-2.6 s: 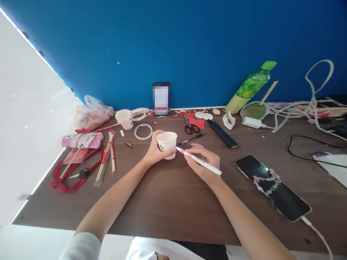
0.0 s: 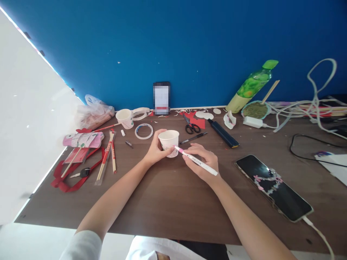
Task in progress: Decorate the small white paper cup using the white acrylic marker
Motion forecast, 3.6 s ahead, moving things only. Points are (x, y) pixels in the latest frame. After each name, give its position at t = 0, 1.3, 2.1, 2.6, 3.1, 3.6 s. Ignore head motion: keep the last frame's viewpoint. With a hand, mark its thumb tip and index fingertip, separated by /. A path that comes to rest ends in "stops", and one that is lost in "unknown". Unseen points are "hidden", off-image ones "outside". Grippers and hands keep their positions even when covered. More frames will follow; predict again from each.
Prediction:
white paper cup with green leaf pattern: (170, 143) (168, 142) (163, 139) (164, 138) (163, 144) (166, 145)
white acrylic marker: (196, 160) (200, 157) (199, 149) (194, 148) (209, 148) (207, 149)
left hand: (178, 148)/(167, 131) (174, 147)/(165, 131) (168, 136)/(151, 126) (166, 133)/(152, 126) (166, 139)/(156, 133) (167, 139)/(159, 134)
right hand: (184, 155)/(183, 155) (188, 151)/(187, 150) (194, 143)/(190, 141) (192, 145)/(187, 140) (202, 144)/(199, 138) (200, 145)/(196, 144)

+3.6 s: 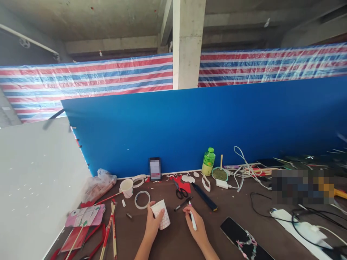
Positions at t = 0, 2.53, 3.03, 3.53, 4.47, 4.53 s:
white acrylic marker: (192, 217) (193, 218) (196, 215) (189, 213) (187, 222) (187, 223)
left hand: (162, 209)/(154, 203) (158, 205)/(147, 200) (171, 215)/(157, 198) (170, 216)/(161, 199) (169, 212)/(157, 197) (169, 213)/(158, 197)
right hand: (187, 213)/(184, 212) (187, 213)/(183, 210) (189, 207)/(187, 203) (183, 204)/(179, 206) (174, 212)/(175, 214) (174, 212)/(175, 215)

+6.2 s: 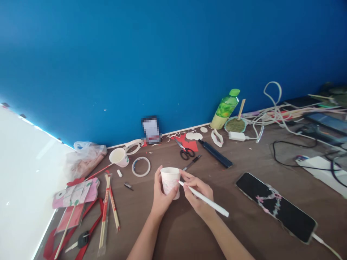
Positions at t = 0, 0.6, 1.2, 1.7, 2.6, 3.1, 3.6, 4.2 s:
white acrylic marker: (204, 198) (208, 192) (208, 194) (210, 194) (206, 200) (203, 200) stops
left hand: (176, 185)/(162, 167) (170, 180)/(163, 167) (176, 183)/(172, 172) (164, 177)/(171, 174) (164, 174)/(173, 174) (165, 176)/(170, 172) stops
right hand: (184, 186)/(185, 189) (191, 183)/(192, 187) (190, 182)/(190, 185) (192, 183)/(192, 186) (186, 186)/(187, 187) (184, 186)/(184, 187) (184, 185)/(184, 185) (185, 184)/(185, 184)

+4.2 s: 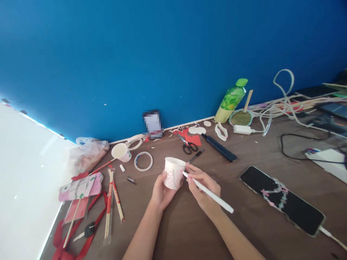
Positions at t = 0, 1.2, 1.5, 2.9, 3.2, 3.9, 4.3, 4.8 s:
left hand: (168, 171)/(174, 165) (175, 177)/(172, 167) (176, 177)/(172, 166) (179, 178)/(171, 166) stops
right hand: (188, 178)/(188, 178) (188, 181)/(187, 183) (188, 180)/(187, 181) (191, 180)/(190, 182) (188, 181)/(188, 183) (189, 179)/(189, 180) (191, 179)/(191, 181) (192, 180)/(192, 184)

